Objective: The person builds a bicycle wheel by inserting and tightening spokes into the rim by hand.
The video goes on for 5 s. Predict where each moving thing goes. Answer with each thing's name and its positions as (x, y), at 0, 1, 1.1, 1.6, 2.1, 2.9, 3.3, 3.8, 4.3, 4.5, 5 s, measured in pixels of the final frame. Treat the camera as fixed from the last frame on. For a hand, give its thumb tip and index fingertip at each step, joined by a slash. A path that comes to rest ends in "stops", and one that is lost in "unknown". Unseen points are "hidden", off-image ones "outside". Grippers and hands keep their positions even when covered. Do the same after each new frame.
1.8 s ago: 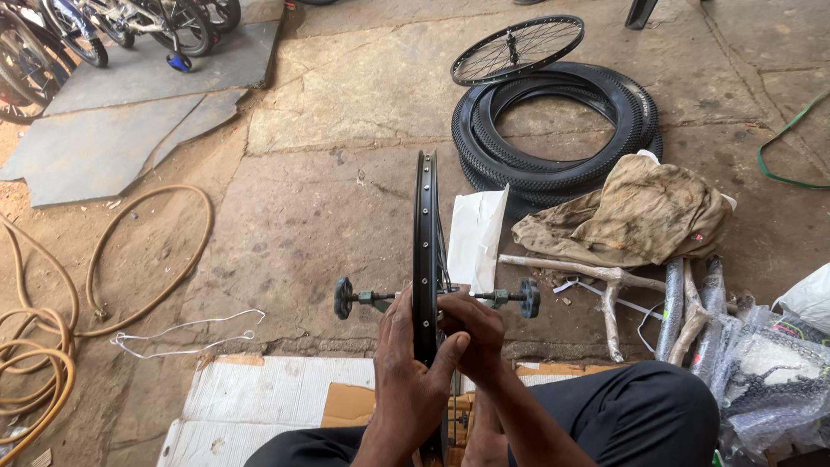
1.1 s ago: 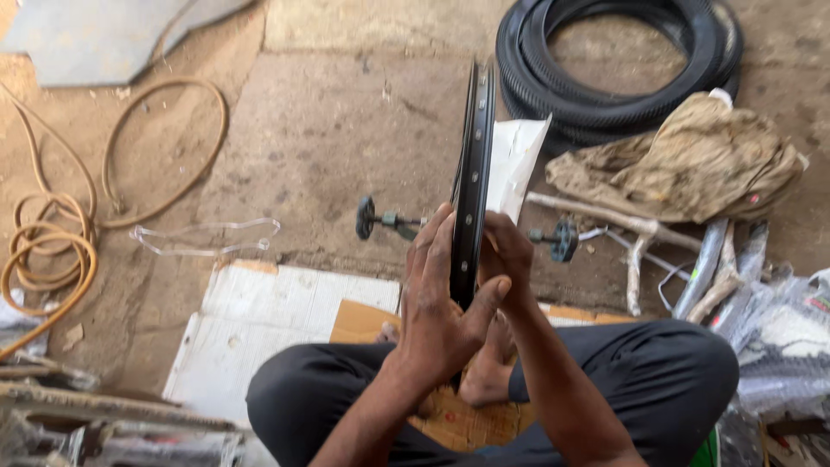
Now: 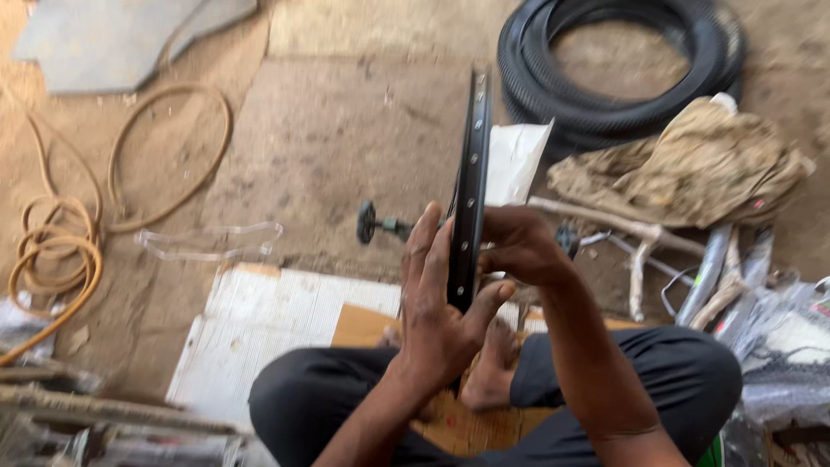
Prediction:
right hand: (469, 267)/(455, 234) (479, 279)/(453, 264) (453, 269)/(451, 243) (480, 282)/(463, 262) (478, 249)/(469, 225) (450, 251)/(448, 228) (472, 254)/(476, 237) (485, 261)/(472, 240) (493, 256)/(482, 233) (479, 240)/(468, 220) (486, 229)/(462, 210)

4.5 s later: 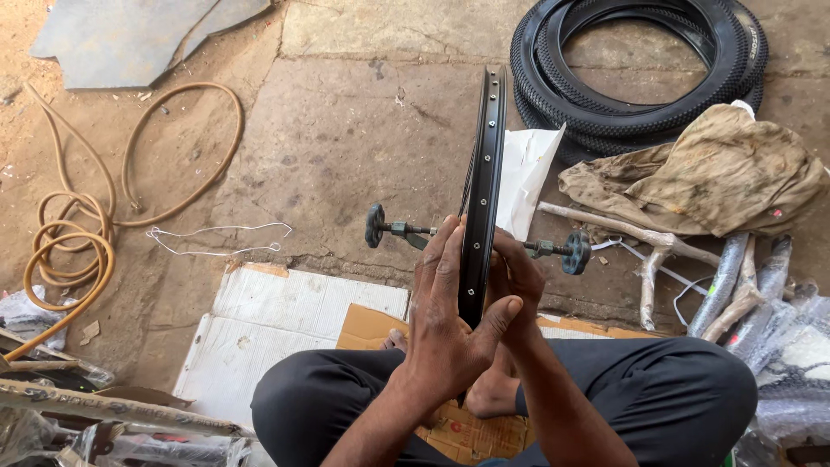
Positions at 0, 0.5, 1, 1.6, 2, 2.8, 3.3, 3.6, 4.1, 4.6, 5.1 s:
right hand: (492, 255)/(482, 235) (499, 244)/(475, 224) (493, 255)/(482, 215) (480, 259)/(485, 227) (464, 235)/(485, 249) (463, 270)/(480, 246) (489, 306)/(483, 287) (483, 275)/(489, 255) (498, 298)/(468, 246) (479, 273)/(488, 267) (510, 289)/(479, 276)

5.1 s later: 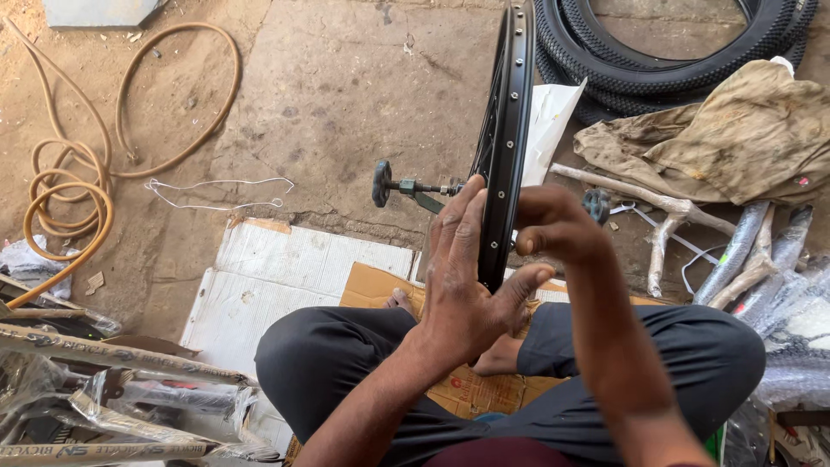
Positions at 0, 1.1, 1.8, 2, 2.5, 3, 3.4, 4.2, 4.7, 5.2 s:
left hand: (545, 272)/(482, 192) (543, 261)/(479, 181) (536, 261)/(481, 185) (537, 261)/(480, 184) (542, 265)/(473, 180) (540, 266)/(476, 182) (538, 264)/(474, 182) stops
right hand: (528, 250)/(495, 235) (480, 213)/(508, 217) (516, 240)/(516, 225) (503, 225)/(508, 206) (499, 224)/(495, 185) (488, 215)/(495, 203) (493, 227)/(499, 196) (495, 242)/(498, 194) (515, 243)/(504, 226) (519, 198)/(498, 181)

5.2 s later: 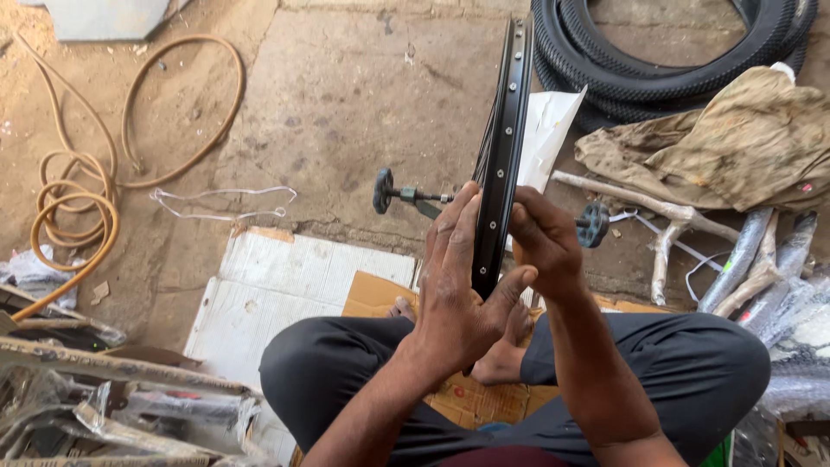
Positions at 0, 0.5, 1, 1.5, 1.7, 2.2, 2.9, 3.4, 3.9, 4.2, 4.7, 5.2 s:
black spoked bicycle wheel: (501, 171) (504, 163) (505, 162) (505, 153) (504, 154) (504, 165) (502, 169) (502, 179) (503, 185) (502, 187) stops
right hand: (517, 212)/(497, 195) (501, 217)/(515, 197) (515, 246)/(489, 214) (516, 252)/(509, 233) (490, 221)/(505, 205) (502, 248)/(499, 218) (491, 221)/(471, 219) (537, 233)/(527, 219) (514, 220)/(508, 197) (508, 227)/(507, 203) (514, 220)/(507, 193) (517, 203)/(501, 172)

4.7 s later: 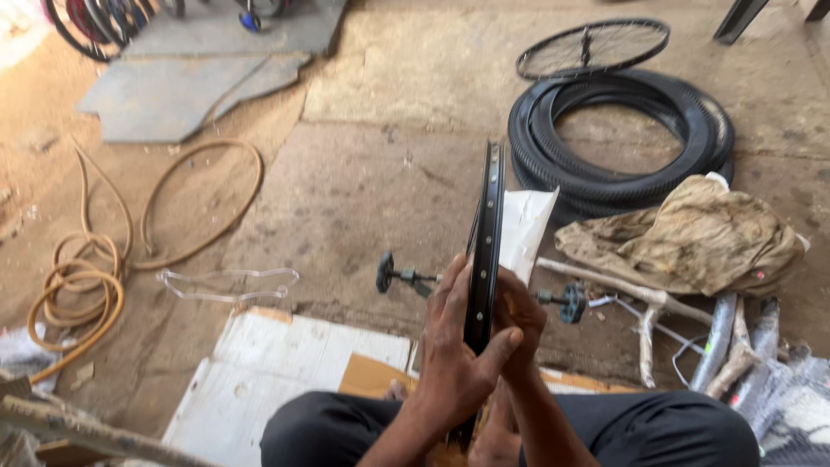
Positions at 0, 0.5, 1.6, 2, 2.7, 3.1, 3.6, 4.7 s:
left hand: (516, 335)/(465, 264) (515, 335)/(461, 269) (506, 329)/(462, 272) (517, 332)/(460, 280) (513, 336)/(468, 281) (511, 337)/(463, 283) (517, 335)/(466, 279) (474, 311)/(468, 293)
right hand: (497, 293)/(490, 271) (498, 279)/(484, 254) (464, 304)/(475, 280) (477, 304)/(480, 288) (478, 308)/(490, 285) (484, 316)/(490, 282) (491, 312)/(484, 284) (494, 296)/(484, 280)

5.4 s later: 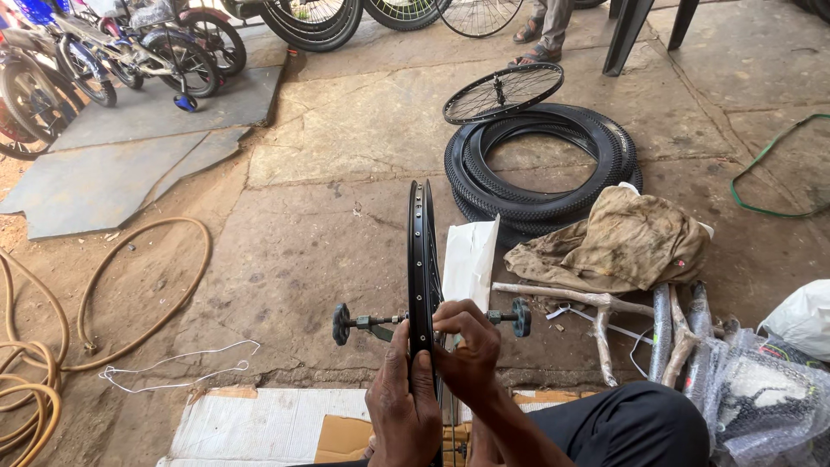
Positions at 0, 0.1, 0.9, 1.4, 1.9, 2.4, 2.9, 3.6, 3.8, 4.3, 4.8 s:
left hand: (419, 353)/(404, 319) (419, 353)/(404, 320) (421, 345)/(417, 317) (396, 336)/(397, 311) (423, 337)/(410, 309) (423, 333)/(409, 303) (419, 334)/(410, 304) (423, 335)/(415, 307) (424, 339)/(417, 309) (421, 325)/(414, 299) (420, 324)/(419, 304)
right hand: (416, 334)/(432, 329) (413, 333)/(432, 336) (444, 359)/(443, 346) (442, 360)/(433, 340) (448, 348)/(434, 337) (424, 323)/(417, 338) (447, 345)/(436, 334) (451, 328)/(432, 318) (450, 335)/(435, 332) (442, 351)/(435, 334) (440, 351)/(434, 331)

